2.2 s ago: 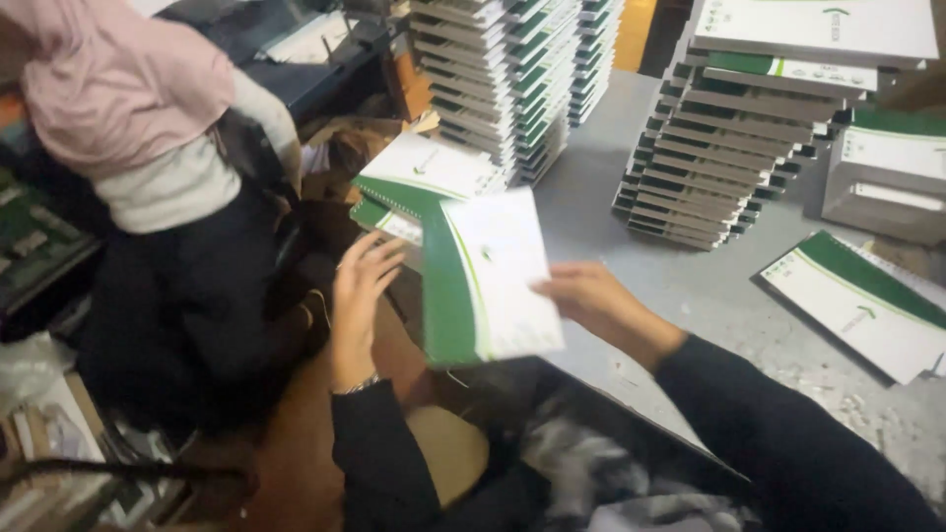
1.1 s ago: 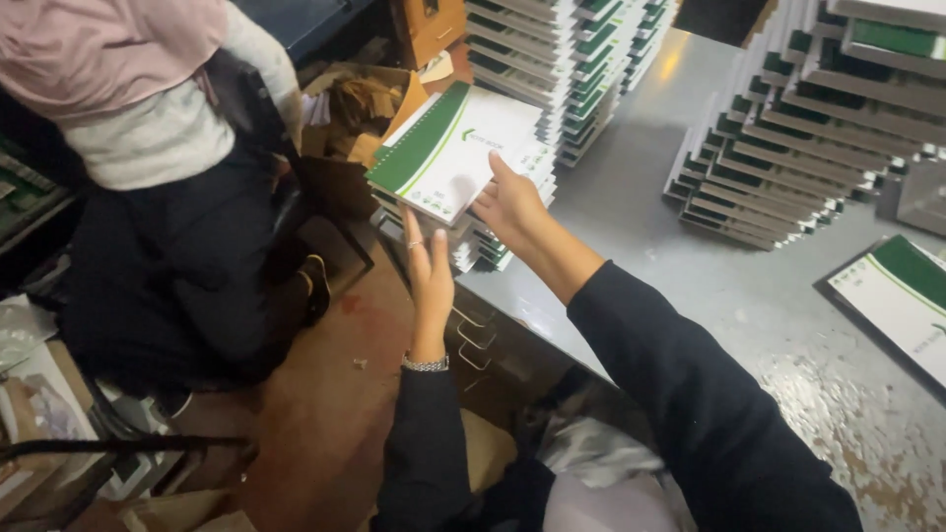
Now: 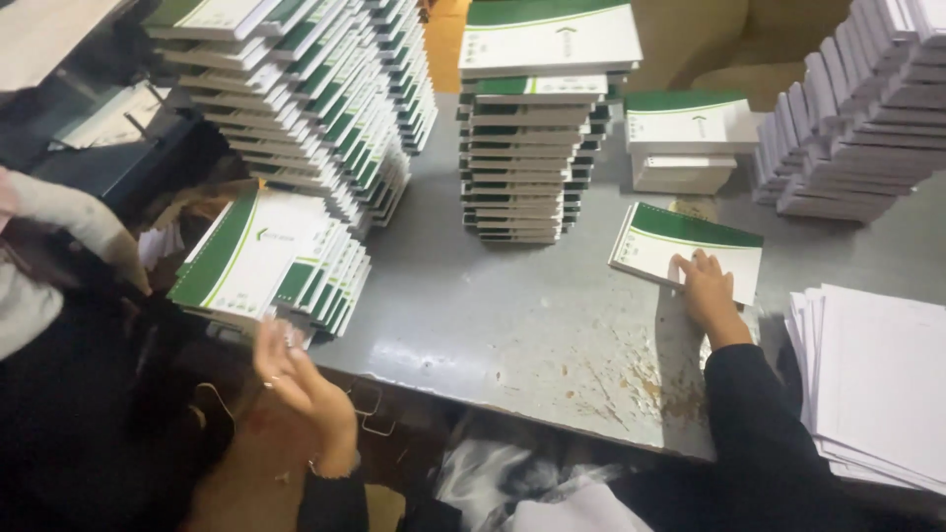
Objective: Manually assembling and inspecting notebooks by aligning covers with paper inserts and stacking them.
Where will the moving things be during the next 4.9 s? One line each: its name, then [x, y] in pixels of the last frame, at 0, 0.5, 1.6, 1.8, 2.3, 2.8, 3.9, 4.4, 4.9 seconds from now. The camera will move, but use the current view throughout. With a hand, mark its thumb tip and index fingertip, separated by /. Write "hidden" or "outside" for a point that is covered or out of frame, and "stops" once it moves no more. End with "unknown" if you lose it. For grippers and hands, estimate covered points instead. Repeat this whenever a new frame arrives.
green and white front cover: [690, 253] [695, 255] [655, 401] [646, 418] [690, 420] [691, 423] [516, 365] stops
block of punched lined pages: hidden hidden [615, 341] [627, 360] [627, 360] [627, 360] [660, 405] [661, 416] [616, 425]
left hand: [291, 348]/[260, 330] [424, 404]/[432, 387] [540, 431]/[562, 454] [577, 437]/[592, 441] [631, 459]/[625, 445] [664, 518]/[673, 446] [536, 429]/[542, 450] [607, 440]/[616, 436] [587, 445]/[580, 428]
right hand: [677, 284]/[672, 259] [647, 205]/[661, 210] [573, 430]/[563, 412] [642, 426]/[637, 413] [718, 485]/[728, 477] [715, 485]/[742, 506] [704, 501]/[692, 462] [719, 516]/[708, 467] [791, 479]/[786, 446]

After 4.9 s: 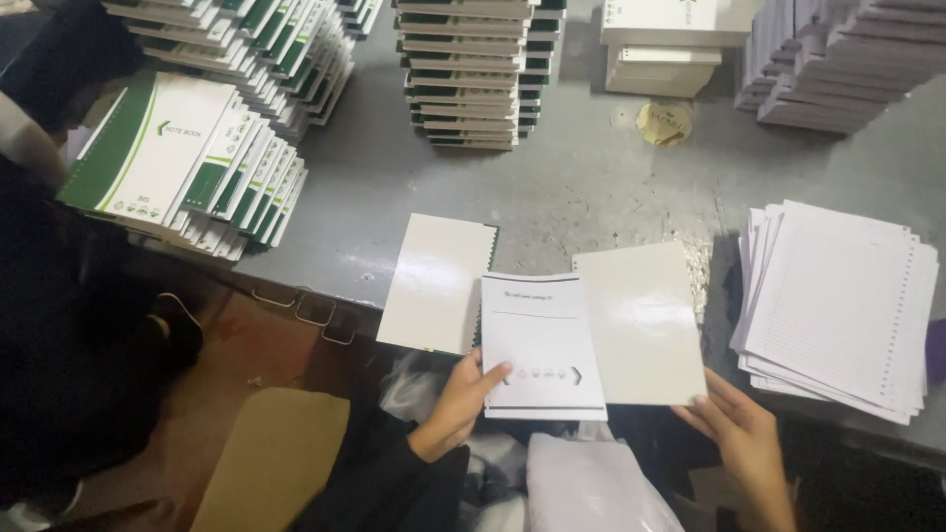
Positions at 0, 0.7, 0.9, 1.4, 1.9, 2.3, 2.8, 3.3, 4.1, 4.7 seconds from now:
block of punched lined pages: [541, 346] [597, 352] [626, 348] [571, 355] [584, 328] [605, 319] [608, 315] [590, 322] [582, 334] [581, 326]
white punched back cover: [641, 322] [522, 280] stops
left hand: [509, 365]/[507, 348] [567, 368]/[567, 349] [581, 362]/[583, 350] [541, 345]/[550, 332] [545, 329]/[549, 302] [554, 326]/[560, 304] [554, 339]/[551, 320] [545, 332]/[539, 307] [595, 305]/[597, 316] [614, 327]/[611, 333]
right hand: [693, 398]/[697, 368] [635, 389]/[645, 364] [659, 382]/[679, 348] [533, 434]/[529, 375] [614, 344]/[615, 329] [628, 349]/[625, 333] [628, 339]/[619, 344] [621, 350]/[628, 331] [641, 342]/[619, 330] [618, 339]/[632, 307]

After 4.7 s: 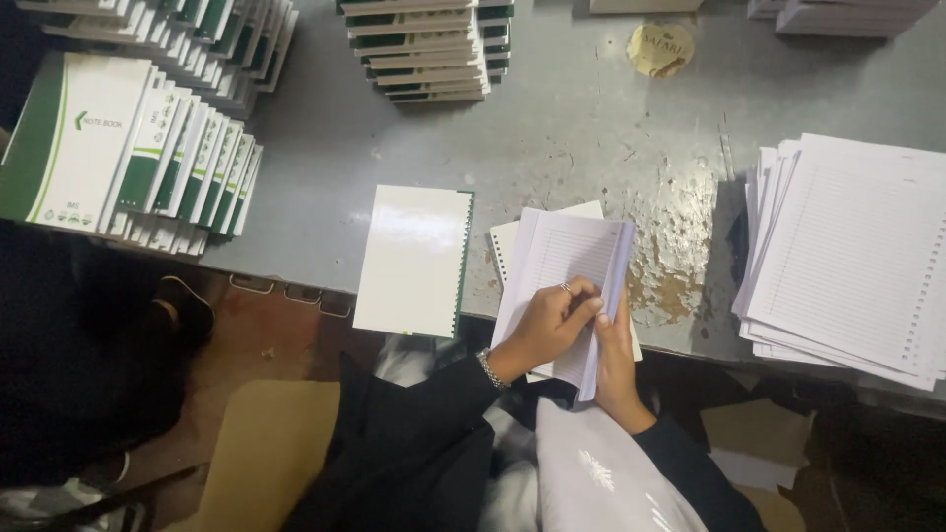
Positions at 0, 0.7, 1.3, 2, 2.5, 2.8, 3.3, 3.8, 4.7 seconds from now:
left hand: [599, 300]/[597, 306] [588, 293]/[601, 287] [597, 300]/[600, 289] [596, 300]/[598, 295] [582, 296]/[592, 279] [596, 301]/[597, 295] [589, 299]/[590, 271] [597, 301]/[597, 297] [575, 286]/[582, 285]
right hand: [606, 310]/[623, 272] [601, 315]/[621, 273] [600, 316]/[623, 275] [599, 318]/[626, 277] [592, 319]/[620, 276] [597, 316]/[625, 274] [595, 315]/[623, 273] [593, 315]/[622, 274] [563, 365]/[603, 302]

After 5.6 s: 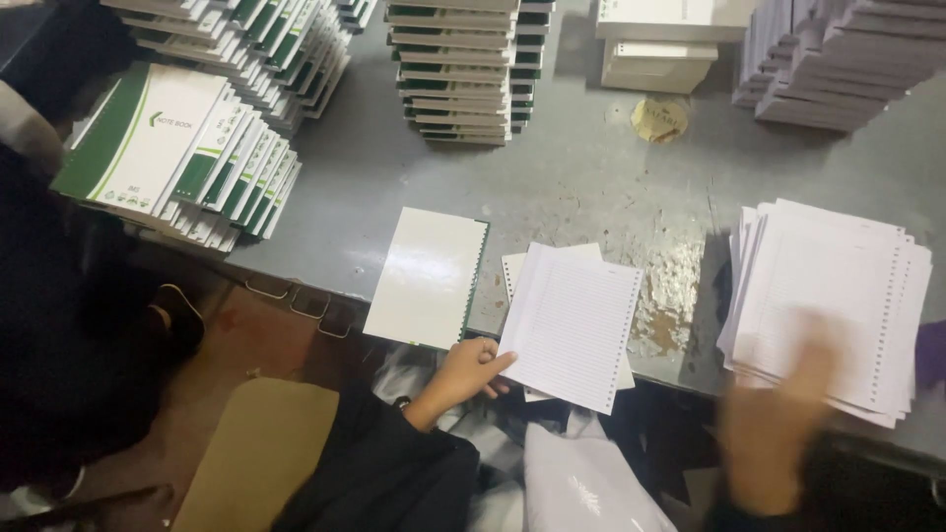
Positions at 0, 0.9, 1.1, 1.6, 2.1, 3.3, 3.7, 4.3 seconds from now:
block of punched lined pages: [571, 327] [683, 302] [645, 303] [614, 304] [582, 308] [579, 311] [578, 299] [561, 299]
white punched back cover: [514, 273] [555, 323] [527, 295] [553, 339] stops
left hand: [516, 356]/[503, 367] [564, 365]/[544, 321] [567, 363]/[534, 331] [472, 261]/[527, 265] [525, 291]/[524, 280] [500, 297]/[509, 281] [490, 289]/[492, 269] [488, 296]/[490, 283]
right hand: [738, 350]/[795, 323] [723, 349]/[733, 324] [696, 346]/[698, 309] [658, 343]/[659, 314] [622, 330]/[630, 316] [635, 348]/[642, 322] [638, 343]/[643, 320] [617, 339]/[638, 328]

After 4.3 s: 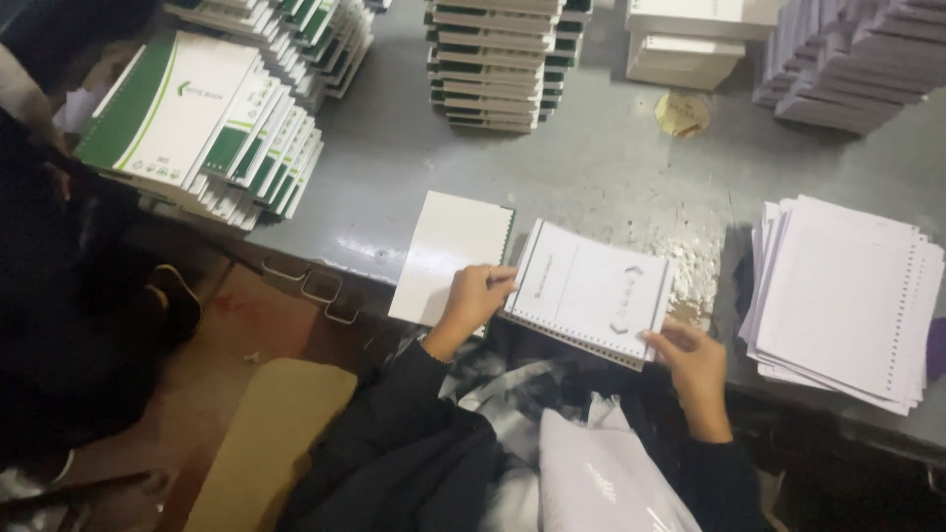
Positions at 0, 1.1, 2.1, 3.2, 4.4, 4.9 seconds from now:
green and white front cover: [451, 259] [451, 259] [451, 259] [552, 256] [585, 295] [581, 297]
block of punched lined pages: [588, 290] [586, 298] [588, 299] [627, 313] hidden hidden
left hand: [514, 285]/[515, 272] [509, 285]/[507, 280] [510, 288]/[509, 285] [489, 302]/[515, 292] [513, 299]/[510, 276] [509, 304]/[490, 268]
right hand: [641, 331]/[659, 322] [648, 334]/[653, 335] [649, 341]/[653, 340] [532, 403]/[542, 362] [646, 318]/[663, 298] [670, 335]/[700, 313]

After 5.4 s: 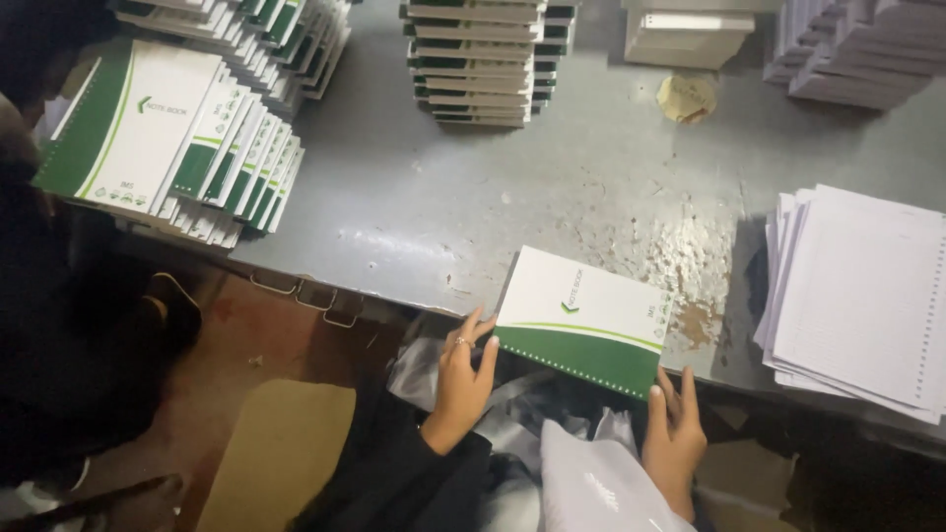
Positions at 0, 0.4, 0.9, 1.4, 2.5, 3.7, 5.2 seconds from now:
green and white front cover: [581, 321] [583, 336] [595, 296] [594, 291] [76, 108] [85, 123] [38, 125]
left hand: [494, 340]/[480, 305] [505, 334]/[499, 334] [495, 295]/[498, 278] [496, 290]/[500, 273] [9, 248]/[3, 208] [141, 215]/[92, 194] [84, 232]/[42, 205]
right hand: [657, 392]/[689, 368] [651, 389]/[671, 365] [653, 335]/[669, 320] [650, 327]/[663, 314] [211, 153]/[227, 116] [185, 142]/[237, 118] outside

